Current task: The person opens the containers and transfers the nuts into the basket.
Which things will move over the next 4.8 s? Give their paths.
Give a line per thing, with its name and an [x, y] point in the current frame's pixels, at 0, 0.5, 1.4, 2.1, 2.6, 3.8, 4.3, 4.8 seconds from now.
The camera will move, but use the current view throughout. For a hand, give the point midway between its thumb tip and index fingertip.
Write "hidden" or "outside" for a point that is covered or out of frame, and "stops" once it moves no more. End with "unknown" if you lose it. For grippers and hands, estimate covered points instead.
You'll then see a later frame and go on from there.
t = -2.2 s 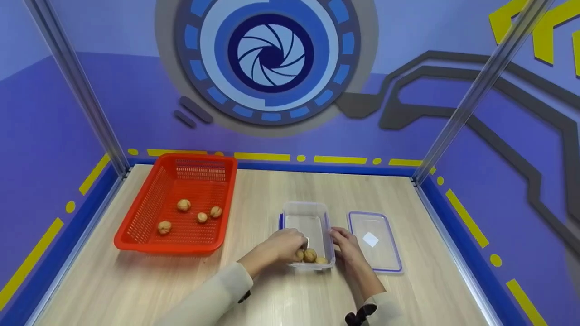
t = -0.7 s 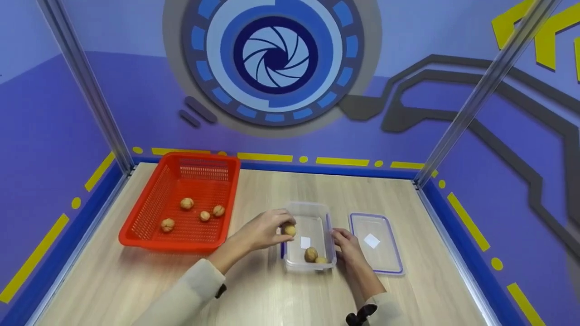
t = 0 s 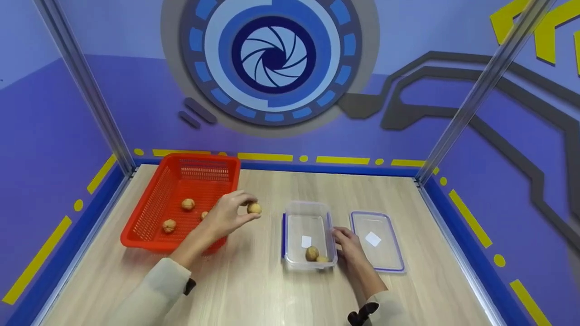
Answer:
tan walnut: [255, 209] [222, 188] [210, 194] [213, 197] [212, 226] stops
left hand: [262, 213] [229, 192] [215, 196] [217, 200] [218, 201] [287, 217] [308, 230] [321, 243]

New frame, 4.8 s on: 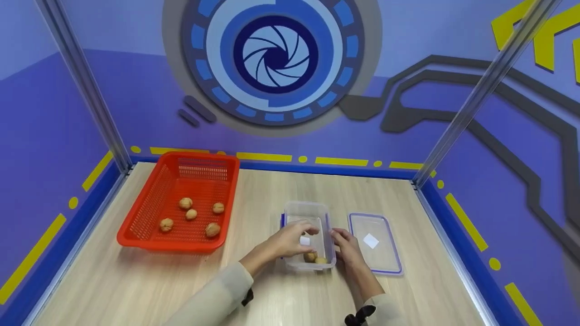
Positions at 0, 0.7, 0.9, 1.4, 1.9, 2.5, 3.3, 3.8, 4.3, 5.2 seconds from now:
left hand: [320, 244] [320, 252] stops

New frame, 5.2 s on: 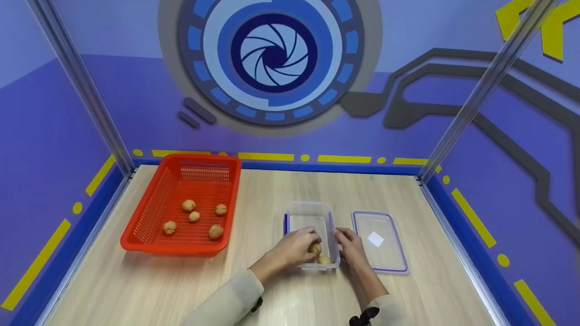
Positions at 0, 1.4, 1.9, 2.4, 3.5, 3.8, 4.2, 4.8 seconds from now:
tan walnut: [315, 248] [261, 213] [233, 191] [219, 188] [216, 199] [215, 201] [212, 217] [212, 217]
left hand: [322, 252] [269, 217] [241, 194] [226, 191] [221, 200] [220, 202] [220, 202] [237, 197]

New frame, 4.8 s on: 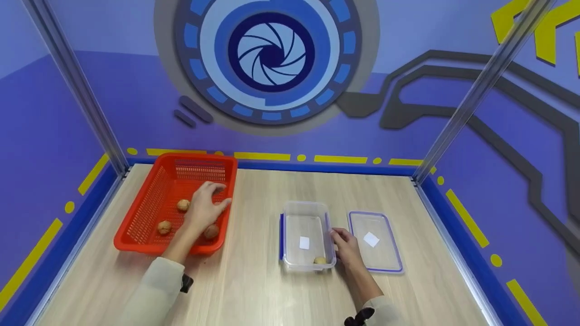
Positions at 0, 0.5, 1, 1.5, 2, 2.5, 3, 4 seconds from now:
left hand: [233, 196] [271, 210] [304, 226] [327, 250] [330, 257] [327, 260] stops

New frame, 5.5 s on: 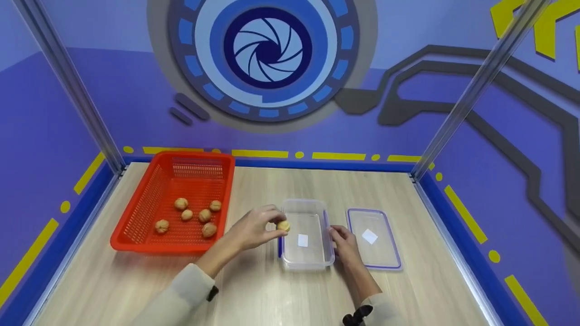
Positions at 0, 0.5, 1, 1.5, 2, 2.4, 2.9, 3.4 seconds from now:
pale tan walnut: [284, 226] [254, 205] [231, 191] [215, 191] [214, 199] [215, 203] [214, 207] [211, 218]
left hand: [290, 231] [261, 210] [238, 195] [222, 193] [220, 200] [221, 204] [221, 207] unknown

